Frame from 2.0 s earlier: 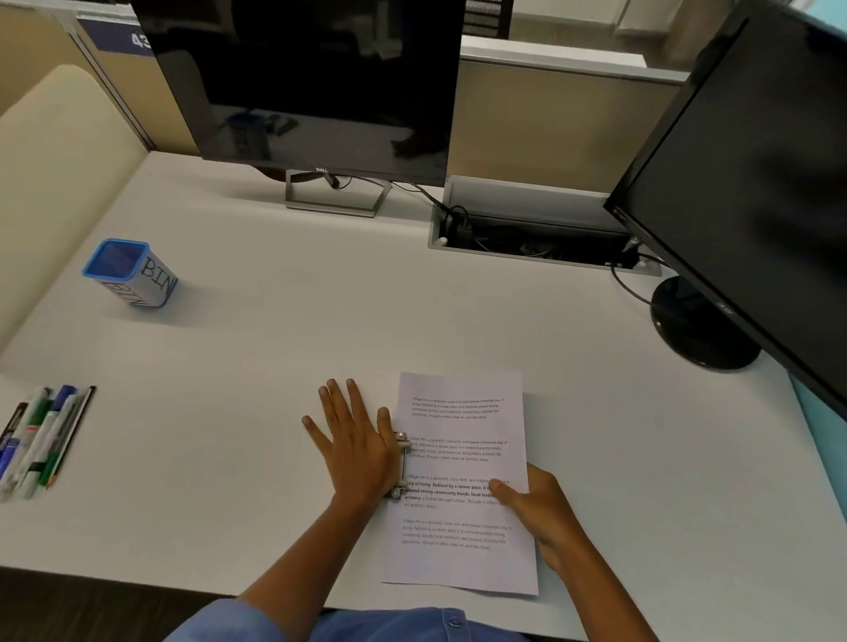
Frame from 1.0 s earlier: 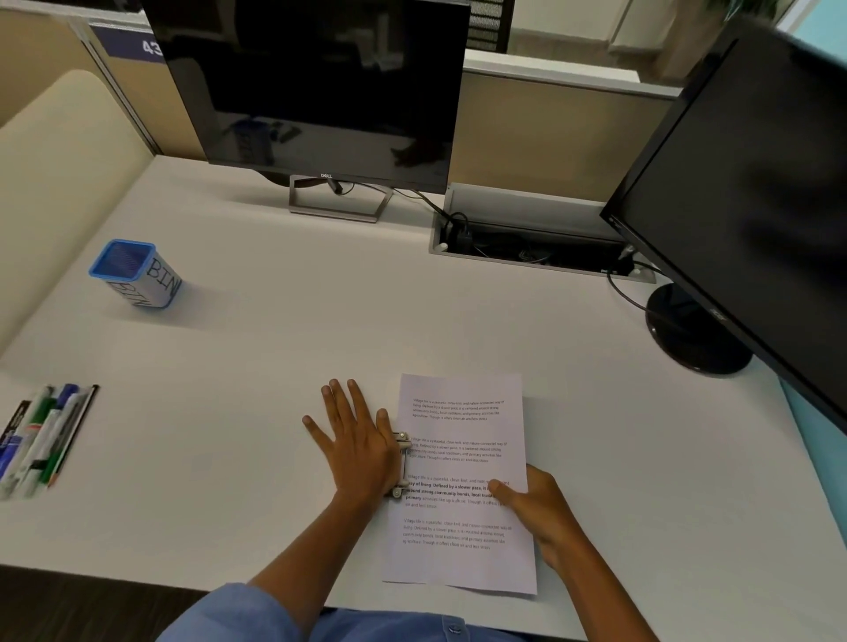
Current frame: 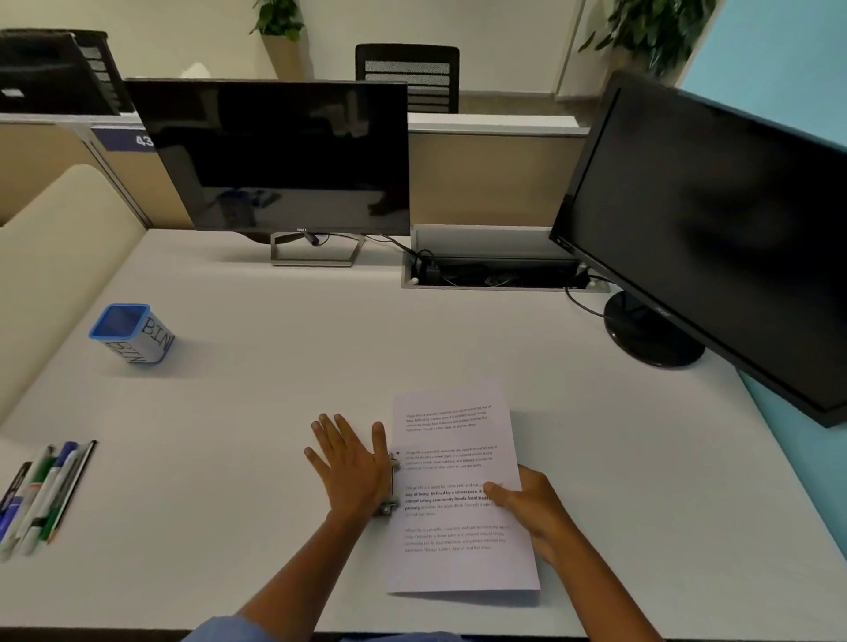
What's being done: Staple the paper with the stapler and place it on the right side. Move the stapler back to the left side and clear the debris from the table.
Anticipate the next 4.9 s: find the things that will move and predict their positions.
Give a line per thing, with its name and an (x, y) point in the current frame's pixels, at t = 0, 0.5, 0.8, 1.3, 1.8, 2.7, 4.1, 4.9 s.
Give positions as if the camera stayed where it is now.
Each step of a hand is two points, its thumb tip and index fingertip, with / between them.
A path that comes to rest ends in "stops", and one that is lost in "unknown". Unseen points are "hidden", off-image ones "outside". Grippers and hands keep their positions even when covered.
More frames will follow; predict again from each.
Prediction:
printed white paper sheets: (458, 487) (491, 484) (519, 474) (626, 495) (704, 508) (701, 506) (720, 498) (720, 498)
grey metal hole punch (stapler): (377, 483) (381, 485) (384, 486) (384, 486) (384, 486) (384, 486) (383, 485) (234, 479)
left hand: (376, 429)/(333, 418) (419, 440)/(407, 402) (457, 455)/(444, 421) (570, 471)/(562, 461) (665, 498)/(650, 469) (631, 471)/(606, 439) (363, 479)/(373, 468) (204, 476)/(212, 458)
right hand: (485, 485)/(485, 468) (522, 483)/(523, 465) (553, 479)/(554, 459) (667, 500)/(663, 484) (763, 507)/(771, 489) (758, 498)/(783, 489) (403, 485)/(396, 473) (236, 480)/(241, 461)

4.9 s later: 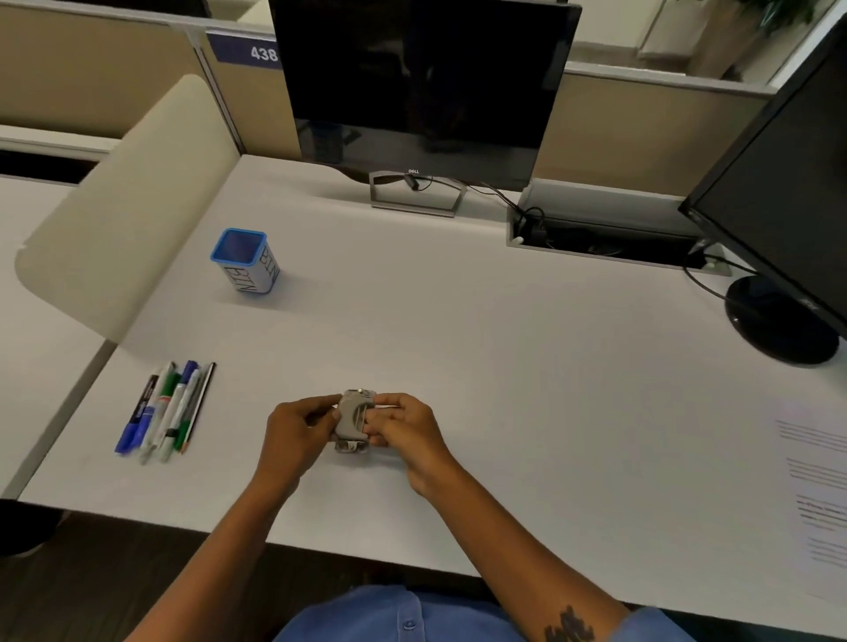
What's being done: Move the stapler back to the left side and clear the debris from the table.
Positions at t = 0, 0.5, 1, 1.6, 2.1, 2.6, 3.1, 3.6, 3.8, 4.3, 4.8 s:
grey metal hole punch (stapler): (353, 418) (245, 422) (210, 420) stops
left hand: (335, 413)/(340, 396) (225, 420)/(225, 402) (184, 421)/(184, 403) (280, 404)/(262, 371) (443, 412)/(416, 369) (466, 427)/(438, 391) stops
right hand: (370, 421)/(371, 403) (247, 417)/(250, 410) (203, 415)/(206, 412) (325, 405)/(323, 395) (484, 416)/(485, 398) (528, 452)/(528, 435) (502, 469)/(513, 460) (506, 440)/(514, 436) (506, 428)/(509, 425) (506, 423)/(505, 425) (517, 426)/(507, 431)

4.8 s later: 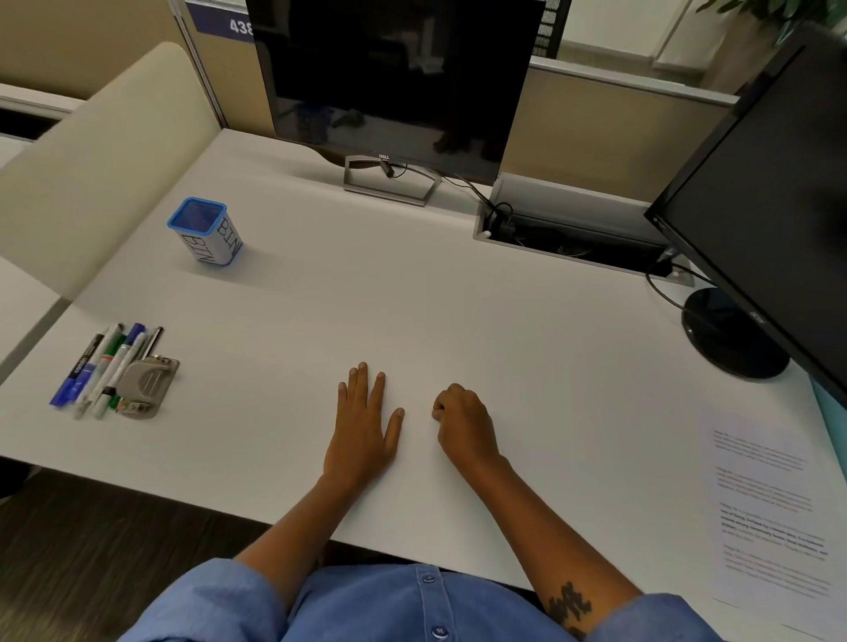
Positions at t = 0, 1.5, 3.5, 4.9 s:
right hand: (453, 413)/(442, 417) (478, 431)/(455, 417) unknown

